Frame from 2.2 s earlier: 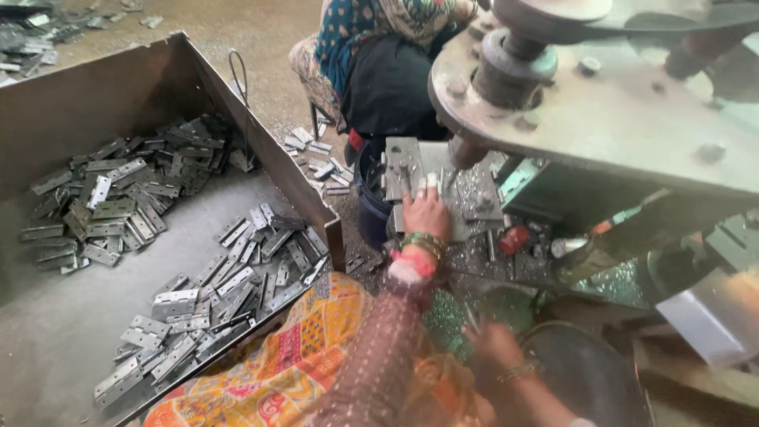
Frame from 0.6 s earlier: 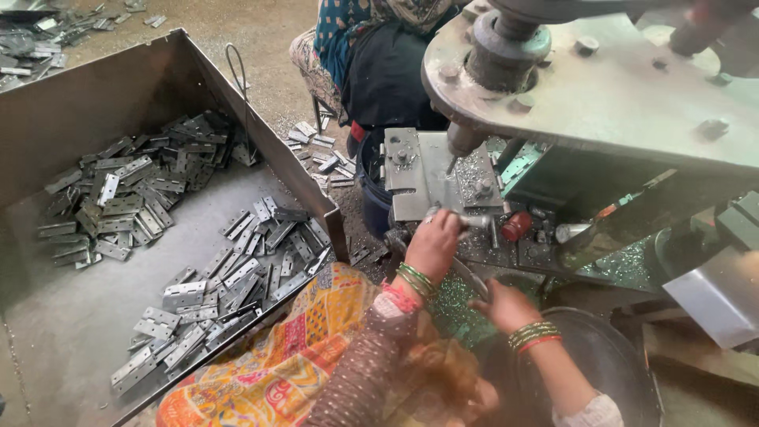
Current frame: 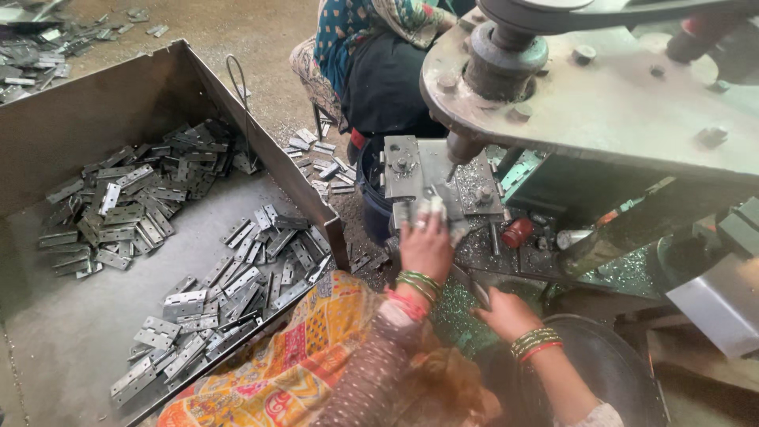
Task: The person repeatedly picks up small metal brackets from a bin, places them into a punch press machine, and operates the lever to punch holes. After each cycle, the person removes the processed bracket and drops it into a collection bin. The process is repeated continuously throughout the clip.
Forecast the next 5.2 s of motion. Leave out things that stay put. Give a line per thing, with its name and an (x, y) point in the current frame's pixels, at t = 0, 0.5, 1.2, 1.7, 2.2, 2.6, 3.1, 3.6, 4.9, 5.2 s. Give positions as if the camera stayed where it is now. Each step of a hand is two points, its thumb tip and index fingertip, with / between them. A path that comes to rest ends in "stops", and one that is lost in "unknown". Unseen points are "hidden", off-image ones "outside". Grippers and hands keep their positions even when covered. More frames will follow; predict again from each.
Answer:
small steel hinge bracket: (432, 204) (433, 193) (432, 195) (430, 182) (430, 175) (432, 168) (419, 146) hidden hidden hidden
small steel hinge bracket: hidden hidden hidden hidden hidden hidden hidden (247, 261) (438, 214) (434, 193)
left hand: (448, 231)/(437, 208) (443, 216)/(442, 210) (442, 215)/(439, 213) (439, 210)/(437, 208) (436, 209)/(434, 203) (439, 198)/(438, 196) (432, 185)/(427, 165) (278, 263)/(260, 262) (450, 238)/(445, 219) (448, 213)/(440, 205)
right hand: (473, 309)/(490, 300) (466, 318)/(484, 319) (474, 318)/(490, 315) (476, 312)/(494, 307) (470, 319)/(482, 313) (472, 318)/(490, 313) (480, 315)/(500, 308) (479, 308)/(498, 306) (474, 310)/(494, 300) (474, 320)/(491, 314)

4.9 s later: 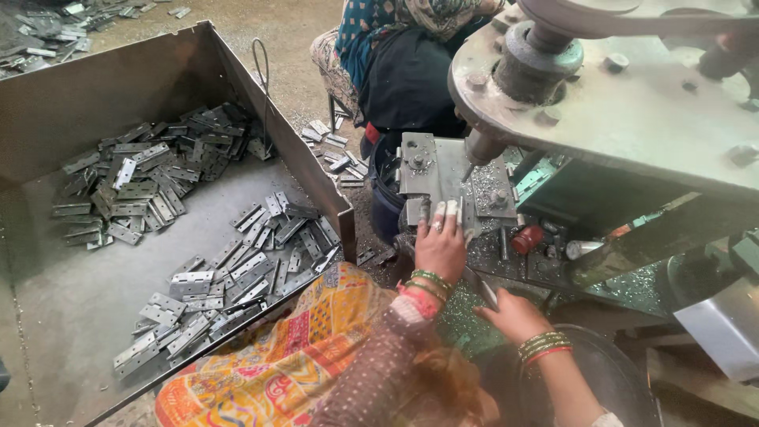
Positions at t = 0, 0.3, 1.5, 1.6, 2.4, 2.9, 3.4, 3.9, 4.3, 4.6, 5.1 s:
small steel hinge bracket: (449, 211) (446, 190) (445, 173) (448, 186) (449, 198) (450, 194) (450, 191) (448, 178) (449, 170) (449, 164) (405, 186)
left hand: (460, 236)/(455, 216) (459, 211)/(451, 203) (459, 200)/(454, 202) (466, 215)/(457, 211) (460, 220)/(441, 201) (457, 218)/(451, 210) (456, 217)/(454, 212) (456, 203)/(451, 203) (454, 206)/(451, 204) (459, 207)/(456, 205) (414, 208)/(403, 188)
right hand: (477, 309)/(498, 301) (475, 320)/(493, 315) (476, 319)/(494, 319) (479, 314)/(500, 309) (476, 312)/(497, 307) (478, 313)/(497, 311) (479, 313)/(497, 311) (478, 316)/(498, 313) (478, 315)/(497, 311) (470, 326)/(484, 322) (487, 308)/(509, 306)

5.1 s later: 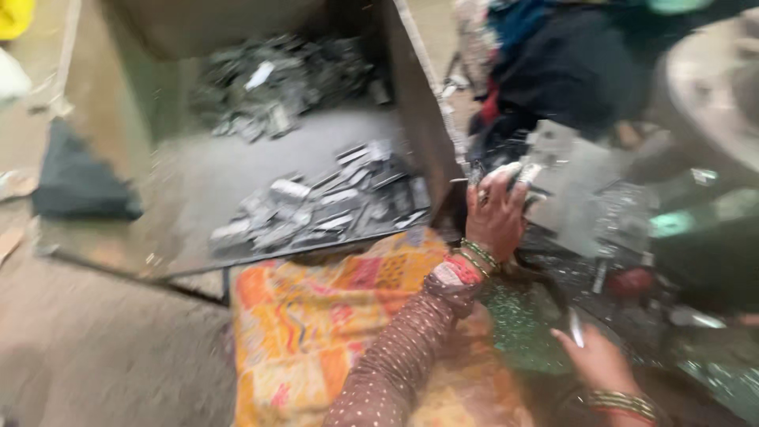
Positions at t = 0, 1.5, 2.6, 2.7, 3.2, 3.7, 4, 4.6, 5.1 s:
metal press lever: (563, 302) (556, 290) (555, 281) (558, 283) (561, 306) (559, 304) (549, 315) stops
small steel hinge bracket: hidden (328, 197) (395, 217) (421, 222) (576, 222) (570, 205) (573, 195) (567, 200) (566, 196)
left hand: (525, 204)/(523, 180) (330, 207)/(327, 196) (388, 216)/(385, 203) (417, 224)/(414, 208) (582, 252)/(599, 238) (570, 227)/(569, 213) (572, 221)/(570, 214) (568, 224)/(566, 217) (565, 221)/(563, 214)
right hand: (555, 333)/(578, 340) (556, 331)/(576, 340) (558, 326)/(577, 331) (558, 324)/(577, 330) (551, 333)/(572, 332) (551, 336)/(572, 340) (537, 346)/(554, 355) (544, 337)/(565, 343) (543, 337)/(562, 344)

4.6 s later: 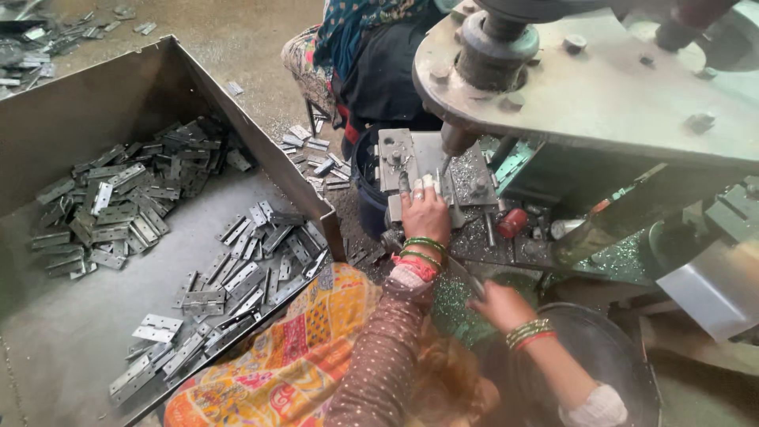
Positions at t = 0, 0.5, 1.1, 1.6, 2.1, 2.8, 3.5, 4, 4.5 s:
small steel hinge bracket: (429, 183) (428, 180) (428, 168) (429, 162) (430, 153) (458, 207) (425, 183) (437, 195) (434, 179)
left hand: (439, 201)/(436, 196) (436, 199)/(434, 195) (436, 197)/(432, 191) (437, 191)/(433, 190) (439, 186)/(436, 183) (455, 221)/(455, 209) (432, 198)/(419, 184) (454, 214)/(444, 197) (447, 202)/(439, 198)

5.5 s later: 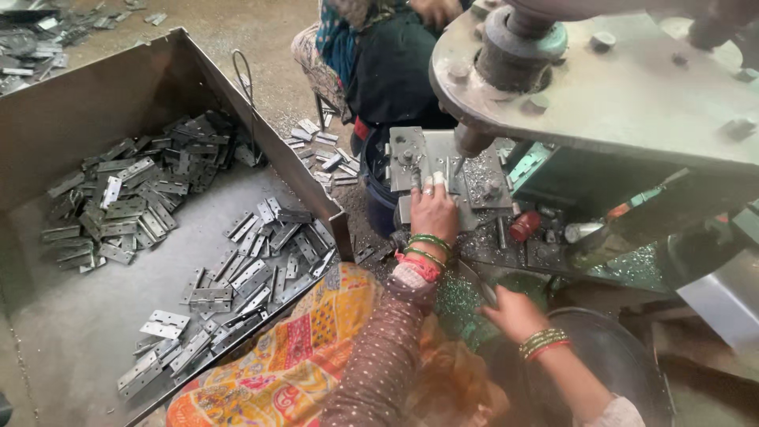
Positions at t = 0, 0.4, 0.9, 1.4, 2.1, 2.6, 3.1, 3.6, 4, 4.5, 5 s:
metal press lever: (477, 282) (477, 287) (475, 283) (476, 296) (477, 285) (460, 270) (466, 284) (473, 274) (470, 274) (470, 274) (466, 306)
small steel hinge bracket: hidden hidden hidden hidden hidden hidden (275, 243) (274, 257) (367, 255) (437, 208) (438, 198)
left hand: (451, 203)/(445, 198) (450, 210)/(442, 206) (445, 204)/(442, 197) (446, 199)/(440, 195) (448, 229)/(438, 201) (277, 263)/(257, 250) (288, 250)/(284, 246) (280, 270)/(274, 260) (346, 284)/(352, 257) (448, 232)/(443, 219) (444, 217)/(439, 210)
right hand: (482, 312)/(499, 305) (485, 319)/(497, 311) (481, 311)/(495, 301) (479, 321)/(492, 310) (483, 315)/(497, 301) (474, 307)/(492, 302) (484, 323)/(501, 315) (495, 310)/(510, 305) (488, 308)/(500, 298) (476, 307)/(492, 295) (469, 322)/(478, 319)

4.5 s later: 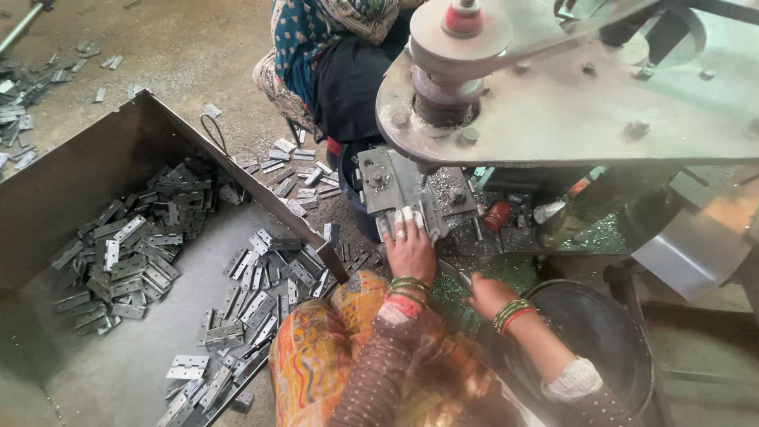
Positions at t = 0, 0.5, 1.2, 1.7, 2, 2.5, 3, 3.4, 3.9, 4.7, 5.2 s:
metal press lever: (454, 272) (459, 300) (451, 288) (458, 292) (458, 291) (453, 275) (456, 276) (454, 279) (456, 291) (460, 283) (456, 267)
small steel hinge bracket: (410, 219) (410, 209) (402, 193) (405, 188) (406, 186) (441, 227) (430, 224) (409, 201) (402, 186) (390, 183) hidden
left hand: (425, 239)/(418, 228) (419, 226)/(414, 220) (413, 216)/(409, 209) (415, 207)/(411, 202) (415, 210)/(411, 206) (435, 240)/(435, 226) (450, 252)/(425, 230) (420, 220)/(413, 207) (419, 215)/(411, 207) (408, 212)/(406, 201) (297, 255)/(284, 247)
right hand: (465, 302)/(478, 288) (463, 314)/(472, 310) (464, 316)/(475, 312) (466, 312)/(477, 311) (466, 310)/(477, 303) (464, 299)/(477, 290) (465, 300)/(477, 289) (462, 301)/(471, 296) (458, 304)/(467, 291) (472, 307)/(486, 298) (473, 297)/(489, 288)

